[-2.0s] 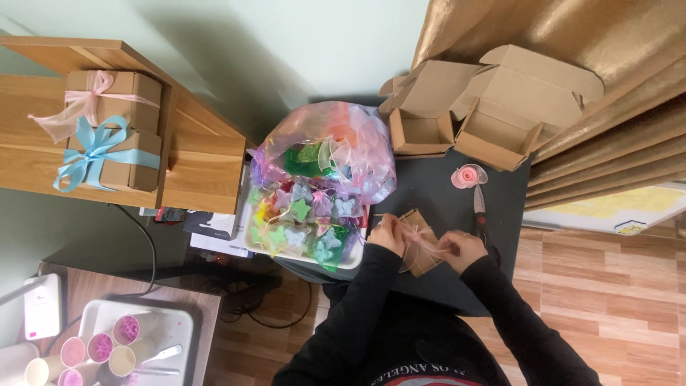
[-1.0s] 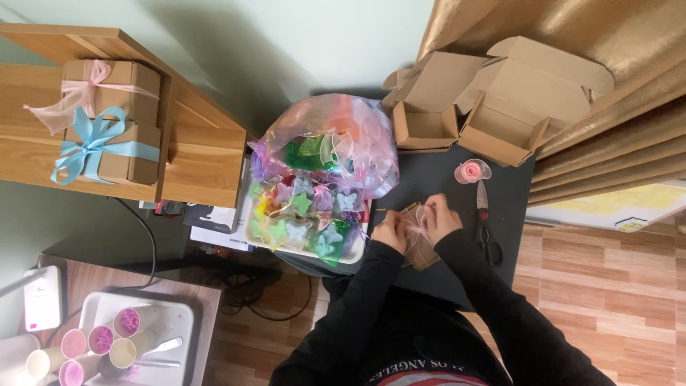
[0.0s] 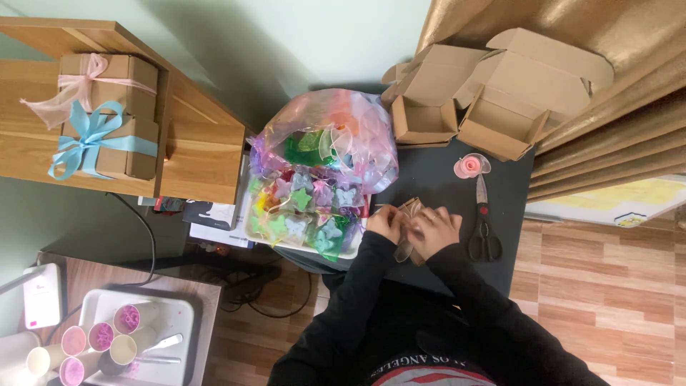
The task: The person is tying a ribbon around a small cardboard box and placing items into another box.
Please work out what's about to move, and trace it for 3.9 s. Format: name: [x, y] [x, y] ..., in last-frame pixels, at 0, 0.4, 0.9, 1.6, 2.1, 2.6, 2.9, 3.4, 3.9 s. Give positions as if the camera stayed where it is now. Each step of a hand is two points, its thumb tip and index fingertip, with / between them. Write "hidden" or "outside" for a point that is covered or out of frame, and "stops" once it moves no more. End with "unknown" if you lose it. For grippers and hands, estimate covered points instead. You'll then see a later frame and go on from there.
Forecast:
left hand: [399, 212]/[397, 214] [402, 217]/[396, 215] [405, 217]/[398, 212] [401, 211]/[397, 204] [415, 229]/[408, 208] [406, 216]/[401, 214] [409, 226]/[402, 214] [402, 220]/[394, 218] [403, 220]/[389, 223]
right hand: [410, 231]/[414, 226] [409, 235]/[411, 231] [412, 235]/[412, 226] [418, 236]/[420, 232] [418, 236]/[419, 231] [419, 236]/[417, 231] [448, 224]/[455, 215] [442, 234]/[443, 229] [437, 232]/[441, 224]

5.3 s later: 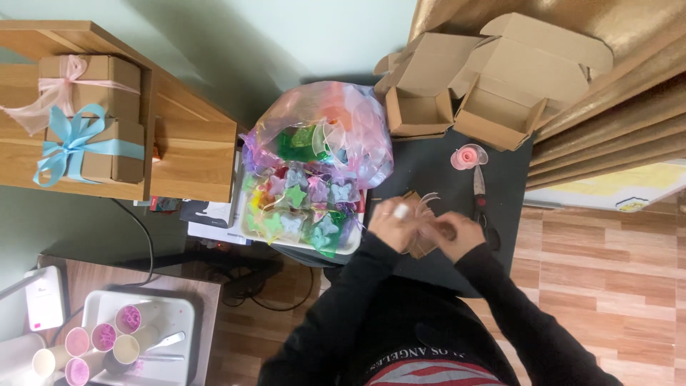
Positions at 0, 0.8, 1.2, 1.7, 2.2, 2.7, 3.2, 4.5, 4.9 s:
left hand: [415, 225]/[422, 213] [421, 228]/[423, 217] [395, 213]/[392, 205] [413, 247]/[405, 235] [394, 225]/[385, 221] [412, 220]/[416, 201] [402, 220]/[411, 213] [417, 233]/[423, 225] [417, 231]/[424, 223]
right hand: [431, 228]/[436, 222] [432, 234]/[438, 226] [424, 225]/[426, 222] [415, 220]/[422, 212] [412, 222]/[421, 215] [417, 222]/[422, 217] [422, 227]/[423, 221] [426, 243]/[426, 233] [431, 235]/[436, 230]

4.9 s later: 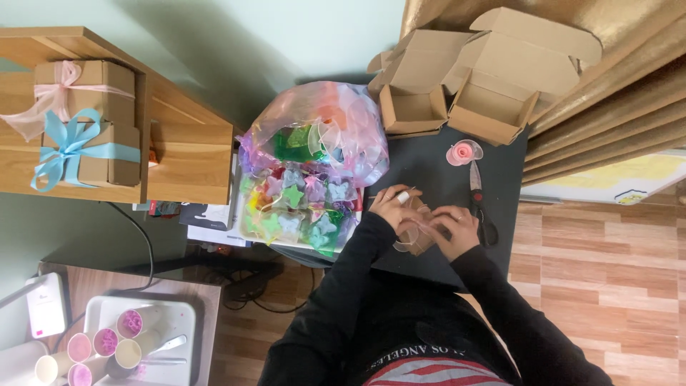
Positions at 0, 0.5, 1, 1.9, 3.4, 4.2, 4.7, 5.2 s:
left hand: [413, 228]/[420, 219] [411, 225]/[417, 209] [394, 218]/[401, 209] [381, 210]/[385, 207] [386, 212]/[383, 182] [376, 213]/[373, 197] [409, 246]/[407, 228] [402, 219]/[400, 215]
right hand: [427, 231]/[431, 226] [424, 235]/[428, 221] [424, 235]/[420, 220] [434, 228]/[428, 221] [432, 235]/[430, 209] [430, 237]/[461, 201] [408, 255]/[448, 209] [417, 250]/[437, 201]

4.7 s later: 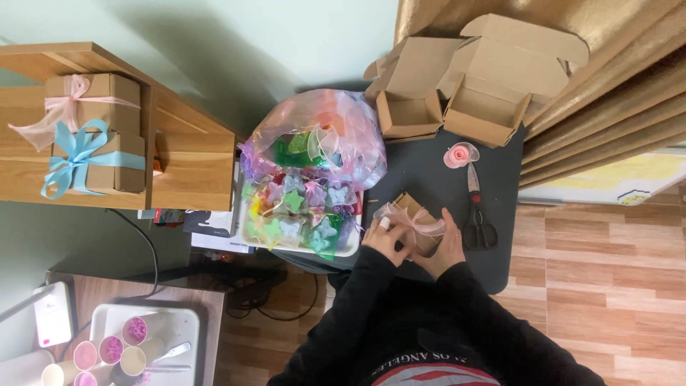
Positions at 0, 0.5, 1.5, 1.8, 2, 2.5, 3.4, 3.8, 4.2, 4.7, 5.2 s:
small closed cardboard gift box: [415, 224] [414, 222] [413, 227] [411, 225] [417, 227] [409, 233] [385, 152] [381, 151] [380, 149] [64, 101] [64, 101]
sheer pink ribbon bow: [412, 223] [411, 225] [408, 225] [406, 225] [413, 226] [405, 237] [379, 151] [373, 148] [372, 147] [37, 105] [37, 105]
left hand: [410, 248]/[408, 229] [403, 221]/[400, 217] [401, 202]/[402, 200] [378, 198]/[375, 184] [396, 236]/[375, 191] [390, 263]/[379, 200] [362, 172]/[325, 127] [357, 165]/[318, 118] [354, 162]/[318, 122] [345, 173]/[298, 127] [303, 194]/[266, 175]
right hand: [409, 257]/[448, 210] [418, 251]/[437, 203] [418, 254]/[430, 208] [419, 253]/[434, 208] [430, 253]/[444, 204] [425, 263]/[445, 205] [395, 187]/[437, 124] [388, 179]/[425, 121] [390, 176]/[426, 112] [395, 177]/[432, 108] [398, 181]/[420, 122]

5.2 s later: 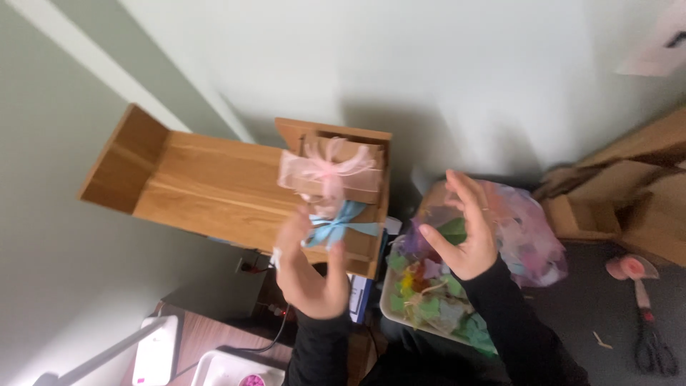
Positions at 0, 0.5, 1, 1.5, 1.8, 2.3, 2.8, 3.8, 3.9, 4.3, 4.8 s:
open cardboard box with lid: [659, 214] [659, 214] [462, 185] [431, 239] [415, 246] [433, 241] stops
pale mesh pouch of blue and lilac butterflies: [325, 258] [325, 258] [325, 258] [325, 258] [325, 258] [325, 258] [293, 223] [300, 220] [303, 224] [326, 240] [435, 249]
left hand: [336, 239]/[304, 221] [434, 261]/[430, 242] [421, 245]/[408, 214] [409, 259]/[391, 228] [396, 266]/[382, 243] [375, 247]/[367, 234] [342, 248]/[338, 231] [342, 242]/[338, 221] [348, 242]/[346, 223] [361, 265]/[363, 232] [422, 256]/[413, 228]
right hand: [425, 225]/[453, 172] [439, 219]/[439, 203] [454, 204]/[457, 194] [432, 269]/[424, 257] [410, 269]/[406, 263] [403, 257]/[406, 248] [362, 235]/[354, 201] [354, 250]/[362, 230] [350, 254]/[356, 232] [370, 262]/[384, 237] [447, 253]/[450, 252]

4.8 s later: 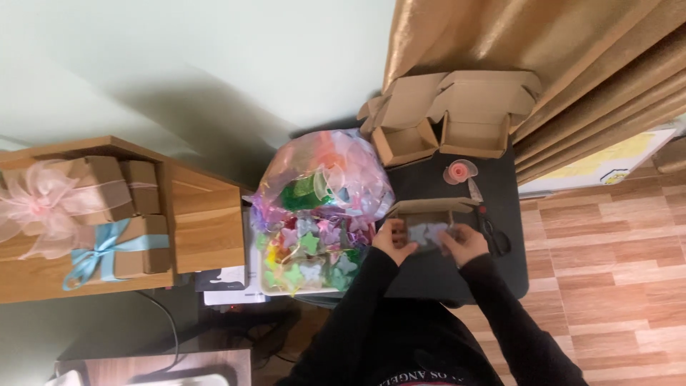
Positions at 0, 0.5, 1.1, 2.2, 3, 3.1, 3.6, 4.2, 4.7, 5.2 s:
green mesh pouch of butterflies: [344, 270] [344, 270] [344, 270] [344, 270] [360, 250] [357, 252] [356, 256] [366, 247] [420, 237] [432, 225]
left hand: [416, 246]/[400, 222] [416, 250]/[409, 225] [412, 255]/[411, 216] [415, 250]/[410, 223] [367, 251]/[357, 239] [358, 260]/[347, 246] [348, 262]/[343, 248] [359, 261]/[341, 238] [416, 254]/[398, 226] [412, 228]/[411, 220]
right hand: [439, 236]/[441, 235] [432, 229]/[442, 224] [435, 237]/[432, 214] [441, 240]/[434, 212] [376, 255]/[374, 243] [366, 259]/[366, 248] [358, 261]/[365, 249] [385, 249]/[388, 237] [439, 245]/[446, 240] [440, 225]/[444, 221]

